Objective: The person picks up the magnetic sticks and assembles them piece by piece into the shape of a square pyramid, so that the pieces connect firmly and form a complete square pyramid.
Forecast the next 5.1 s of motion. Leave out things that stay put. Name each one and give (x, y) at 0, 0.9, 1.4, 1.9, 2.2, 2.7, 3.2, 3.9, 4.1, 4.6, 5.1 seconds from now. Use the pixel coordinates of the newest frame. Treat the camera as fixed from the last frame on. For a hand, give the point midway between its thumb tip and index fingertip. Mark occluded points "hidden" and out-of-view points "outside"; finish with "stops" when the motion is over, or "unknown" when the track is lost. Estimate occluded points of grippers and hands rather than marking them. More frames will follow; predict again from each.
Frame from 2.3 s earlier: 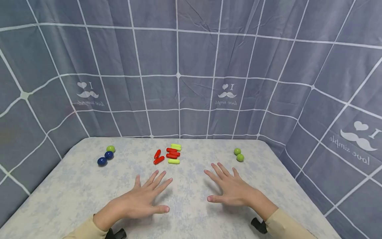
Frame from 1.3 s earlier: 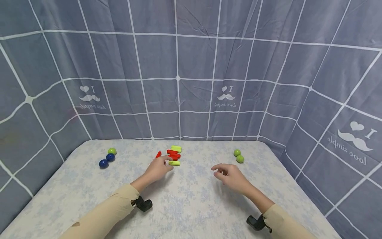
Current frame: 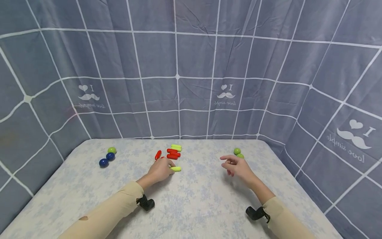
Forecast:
green magnetic ball: (241, 157) (241, 157) (241, 157) (241, 157) (239, 157) (238, 157) (238, 157) (232, 160) (229, 161) (219, 163) (206, 166)
right hand: (220, 162) (233, 153) (237, 152) (239, 155) (239, 155) (238, 156) (238, 157) (232, 160) (228, 161) (218, 163) (205, 165)

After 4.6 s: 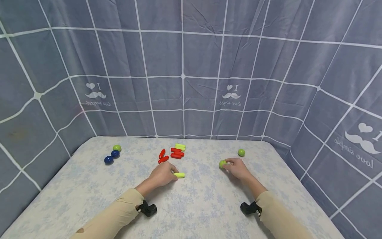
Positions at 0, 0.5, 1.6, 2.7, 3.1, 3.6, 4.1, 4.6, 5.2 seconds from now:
green magnetic ball: (223, 164) (210, 166) (193, 172) stops
left hand: (176, 178) (176, 178) (176, 177) (181, 175) (181, 174) (174, 168) (161, 168) (143, 163) (124, 156)
right hand: (222, 163) (209, 165) (191, 171) stops

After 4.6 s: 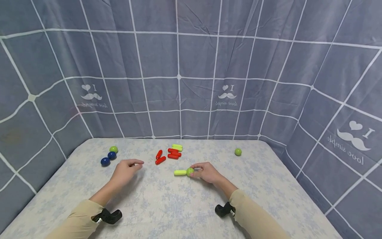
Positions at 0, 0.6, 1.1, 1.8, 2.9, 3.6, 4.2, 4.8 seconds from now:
blue magnetic ball: (105, 161) hidden hidden (106, 161) (111, 163) (128, 165) (143, 168) (156, 170)
left hand: (140, 164) (121, 158) (111, 155) (102, 158) (107, 163) (126, 164) (142, 167) (155, 169)

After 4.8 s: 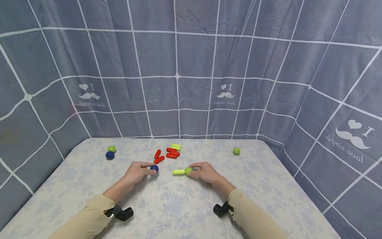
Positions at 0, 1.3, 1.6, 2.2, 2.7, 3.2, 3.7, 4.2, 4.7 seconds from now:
blue magnetic ball: (154, 169) (169, 173) (171, 176) (181, 183) (183, 183) stops
left hand: (154, 169) (168, 174) (171, 178) (180, 187) (182, 187) (180, 183) (162, 165) (157, 161) (157, 163)

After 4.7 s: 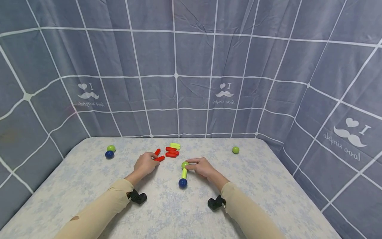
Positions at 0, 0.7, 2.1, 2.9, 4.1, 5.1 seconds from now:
red magnetic stick: (160, 159) (164, 161) (177, 166) stops
left hand: (156, 162) (160, 164) (173, 167) (167, 165) (128, 157) (106, 153)

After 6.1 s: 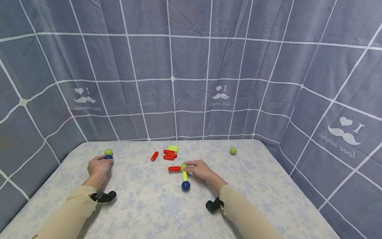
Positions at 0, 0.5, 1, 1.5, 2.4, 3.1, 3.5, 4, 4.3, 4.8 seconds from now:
blue magnetic ball: (109, 159) (114, 159) (125, 160) (140, 163) (159, 168) (165, 169) stops
left hand: (104, 159) (109, 159) (122, 161) (137, 164) (157, 169) (163, 169) (163, 169) (163, 169) (177, 182) (183, 188)

